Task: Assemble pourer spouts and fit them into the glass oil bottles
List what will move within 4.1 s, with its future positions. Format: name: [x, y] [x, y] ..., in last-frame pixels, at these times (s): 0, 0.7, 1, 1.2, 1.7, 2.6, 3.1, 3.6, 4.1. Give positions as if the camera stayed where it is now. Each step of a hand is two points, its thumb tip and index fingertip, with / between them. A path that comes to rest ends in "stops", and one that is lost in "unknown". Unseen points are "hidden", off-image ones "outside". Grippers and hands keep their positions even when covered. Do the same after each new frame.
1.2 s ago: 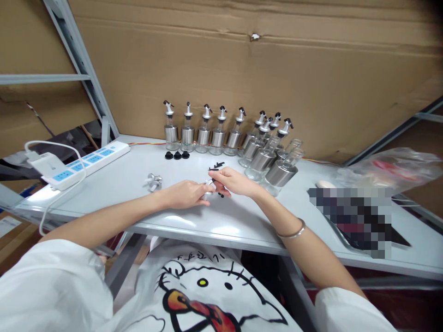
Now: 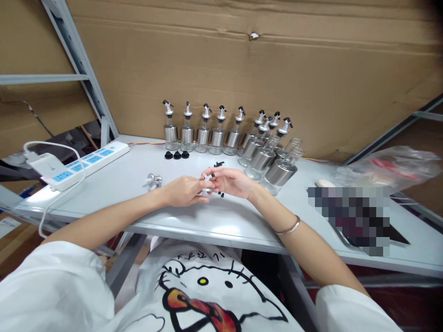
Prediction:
silver pourer spout: [204, 184] [204, 180] [204, 181] [204, 182] [203, 182] [207, 183] [215, 185] [216, 176] [215, 175]
left hand: [208, 200]/[213, 189] [206, 196]/[211, 185] [205, 198]/[210, 187] [204, 198]/[211, 187] [204, 197]/[209, 186] [207, 194]/[209, 185] [206, 200]/[213, 185] [166, 153]/[168, 155] [167, 153]/[166, 155]
right hand: [212, 177]/[203, 177] [207, 168]/[201, 172] [215, 168]/[217, 175] [212, 172]/[208, 175] [208, 174]/[204, 176] [208, 167]/[216, 181] [203, 176]/[216, 189] [210, 164]/[223, 181] [211, 164]/[220, 181]

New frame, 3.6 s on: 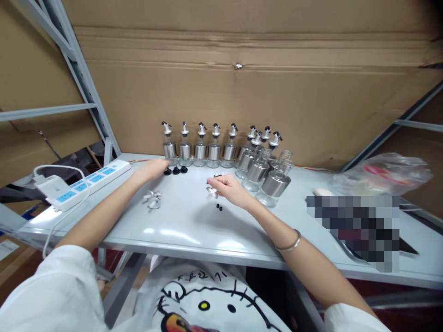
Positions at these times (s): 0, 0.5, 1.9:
black ribbed stopper: [167, 172] [167, 173] [201, 203]
left hand: [166, 169]/[168, 171] [166, 169]/[166, 171] [197, 207]/[202, 197]
right hand: [206, 180]/[219, 195] [207, 180]/[217, 195] [200, 178]/[204, 198]

